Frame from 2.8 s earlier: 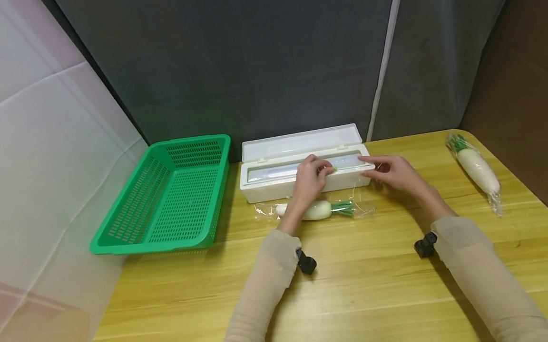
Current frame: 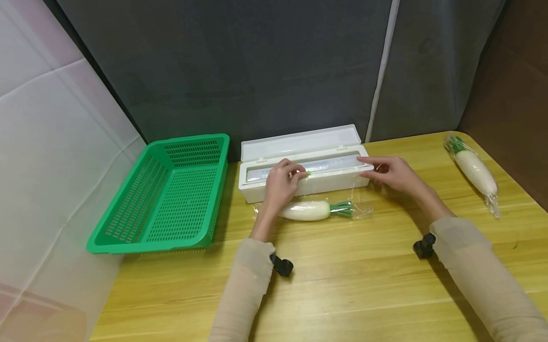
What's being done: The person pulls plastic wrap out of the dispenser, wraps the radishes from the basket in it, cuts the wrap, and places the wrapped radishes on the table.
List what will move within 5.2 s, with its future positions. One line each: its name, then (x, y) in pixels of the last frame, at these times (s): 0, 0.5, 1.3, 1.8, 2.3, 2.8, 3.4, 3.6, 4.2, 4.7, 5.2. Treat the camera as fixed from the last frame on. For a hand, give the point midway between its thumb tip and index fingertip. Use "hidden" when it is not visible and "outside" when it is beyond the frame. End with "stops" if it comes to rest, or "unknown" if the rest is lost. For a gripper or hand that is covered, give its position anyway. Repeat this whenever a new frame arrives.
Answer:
small green slide cutter: (308, 174) (305, 174) (289, 175) (279, 178) (272, 178) (263, 179) (256, 181) stops
left hand: (294, 173) (290, 174) (276, 175) (265, 177) (258, 178) (250, 179) (242, 180) (241, 180) stops

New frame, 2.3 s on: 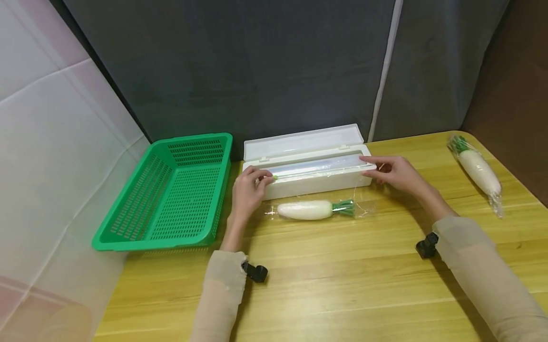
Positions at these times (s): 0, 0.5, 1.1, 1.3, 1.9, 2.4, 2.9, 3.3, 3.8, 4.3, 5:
small green slide cutter: (275, 178) (266, 179) (258, 180) (258, 180) (256, 181) (254, 181) (254, 180) (259, 179) (254, 180) stops
left hand: (261, 177) (253, 178) (245, 179) (243, 179) (241, 179) (239, 179) (240, 179) (243, 178) (240, 178) stops

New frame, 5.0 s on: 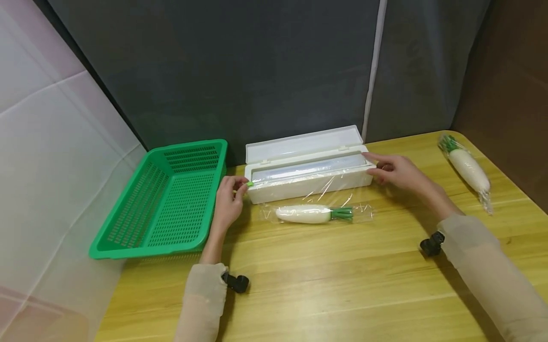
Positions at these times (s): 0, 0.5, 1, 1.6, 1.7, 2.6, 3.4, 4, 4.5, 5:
clear plastic wrap sheet: (314, 199) (314, 199) (313, 198) (314, 199) (314, 199) (312, 200) (313, 203) (312, 208) (311, 212) (309, 213)
left hand: (235, 182) (238, 181) (247, 184) (247, 185) (247, 185) (244, 185) (243, 190) (241, 200) (241, 208) (241, 213)
right hand: (352, 162) (354, 164) (344, 169) (347, 172) (347, 172) (349, 173) (350, 182) (353, 199) (352, 212) (352, 221)

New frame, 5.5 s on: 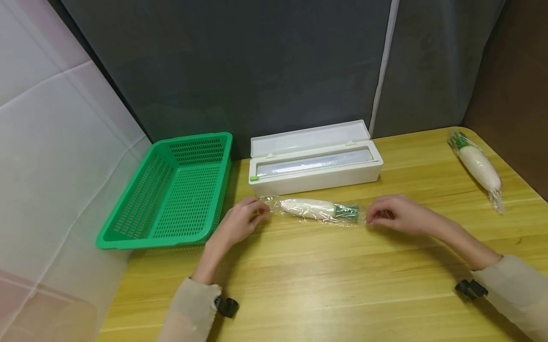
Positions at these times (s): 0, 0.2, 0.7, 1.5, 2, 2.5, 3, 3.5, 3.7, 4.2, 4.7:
white radish with green top: (319, 210) (318, 209) (318, 208) (318, 209) (319, 210) (318, 197) (321, 180) (322, 168) (322, 165) (323, 161) (325, 157)
clear plastic wrap sheet: (316, 210) (318, 209) (318, 208) (318, 209) (319, 210) (321, 197) (324, 179) (325, 168) (324, 165) (324, 160) (325, 157)
left hand: (257, 214) (260, 212) (255, 202) (278, 203) (276, 208) (274, 205) (268, 188) (266, 174) (263, 171) (258, 168) (257, 169)
right hand: (355, 223) (355, 223) (355, 215) (333, 208) (336, 213) (338, 192) (349, 173) unknown

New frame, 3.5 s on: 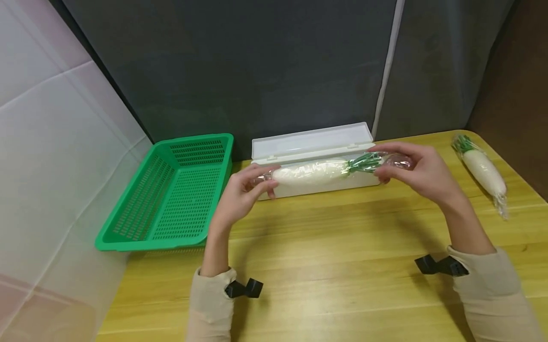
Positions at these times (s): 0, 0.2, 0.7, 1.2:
white radish with green top: (325, 171) (324, 168) (325, 164) (327, 160)

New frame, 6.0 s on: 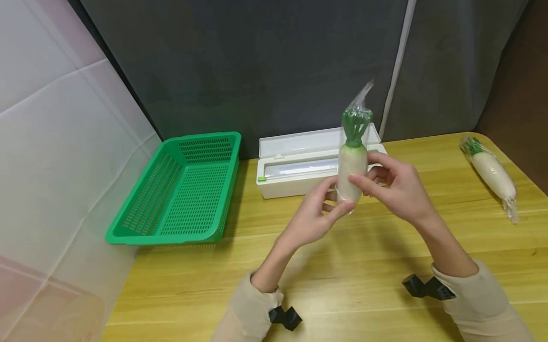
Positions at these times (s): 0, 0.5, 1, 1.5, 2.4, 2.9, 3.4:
white radish with green top: (353, 159) (373, 151) (387, 150) (401, 146) (429, 162) (436, 168) (444, 172)
clear plastic wrap sheet: (354, 154) (374, 146) (388, 147) (401, 143) (428, 161) (436, 168) (444, 172)
left hand: (340, 191) (340, 196) (321, 194) (301, 191) (281, 191) (273, 192) (267, 192)
right hand: (341, 173) (360, 161) (375, 156) (389, 148) (416, 157) (421, 167) (428, 165)

